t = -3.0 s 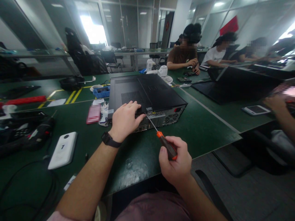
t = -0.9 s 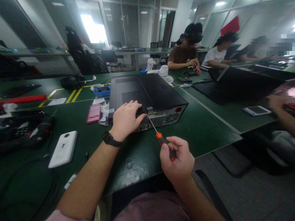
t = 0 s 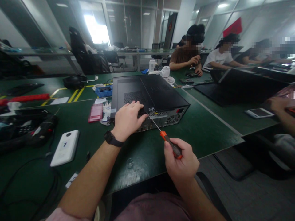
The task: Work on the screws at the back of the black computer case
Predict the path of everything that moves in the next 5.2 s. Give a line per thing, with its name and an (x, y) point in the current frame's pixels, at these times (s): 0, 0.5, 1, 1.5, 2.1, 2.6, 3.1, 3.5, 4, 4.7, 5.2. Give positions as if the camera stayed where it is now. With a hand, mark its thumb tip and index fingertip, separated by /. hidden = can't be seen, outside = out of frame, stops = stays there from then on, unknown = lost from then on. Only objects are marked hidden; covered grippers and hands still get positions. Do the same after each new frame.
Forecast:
left hand: (146, 115)/(143, 108) (146, 115)/(143, 108) (146, 114)/(143, 107) (146, 114)/(144, 108) (146, 114)/(144, 108) (146, 115)/(144, 108) (146, 115)/(143, 107) (146, 115)/(143, 107) (150, 119)/(148, 114) (171, 136)/(172, 143) (169, 136)/(169, 145)
right hand: (167, 142)/(170, 140) (169, 144)/(170, 138) (168, 145)/(169, 138) (168, 145)/(169, 139) (168, 145)/(168, 138) (168, 144)/(169, 138) (168, 146)/(169, 139) (168, 145)/(169, 138) (170, 145)/(169, 137) (182, 141)/(179, 123) (160, 93)/(164, 91)

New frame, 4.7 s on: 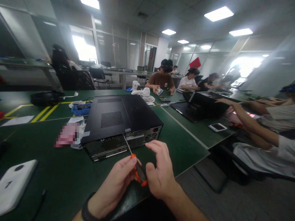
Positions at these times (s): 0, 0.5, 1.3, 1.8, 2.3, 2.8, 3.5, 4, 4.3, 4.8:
orange and black screwdriver: (135, 160) (134, 161) (131, 166) (129, 164) (129, 166) (127, 166) (126, 165) (127, 167) (127, 164) (126, 164)
left hand: (139, 158)/(142, 165) (139, 158)/(142, 167) (134, 159)/(139, 169) (131, 165)/(134, 169) (132, 166)/(134, 169) (132, 167)/(134, 170) (130, 166)/(131, 170) (131, 167)/(132, 171) (126, 165)/(135, 168) (125, 167)/(133, 169)
right hand: (147, 164)/(146, 145) (135, 114)/(140, 111) stops

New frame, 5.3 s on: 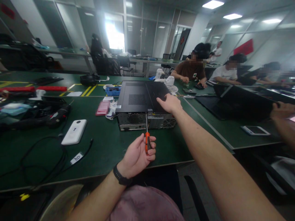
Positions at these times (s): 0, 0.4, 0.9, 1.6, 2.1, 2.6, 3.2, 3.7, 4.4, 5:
left hand: (145, 135)/(153, 138) (151, 137)/(151, 139) (152, 138)/(153, 139) (151, 138)/(152, 140) (151, 138)/(153, 140) (151, 138)/(154, 140) (149, 138)/(155, 140) (148, 136)/(154, 140) (147, 137)/(155, 140) (147, 135)/(152, 140)

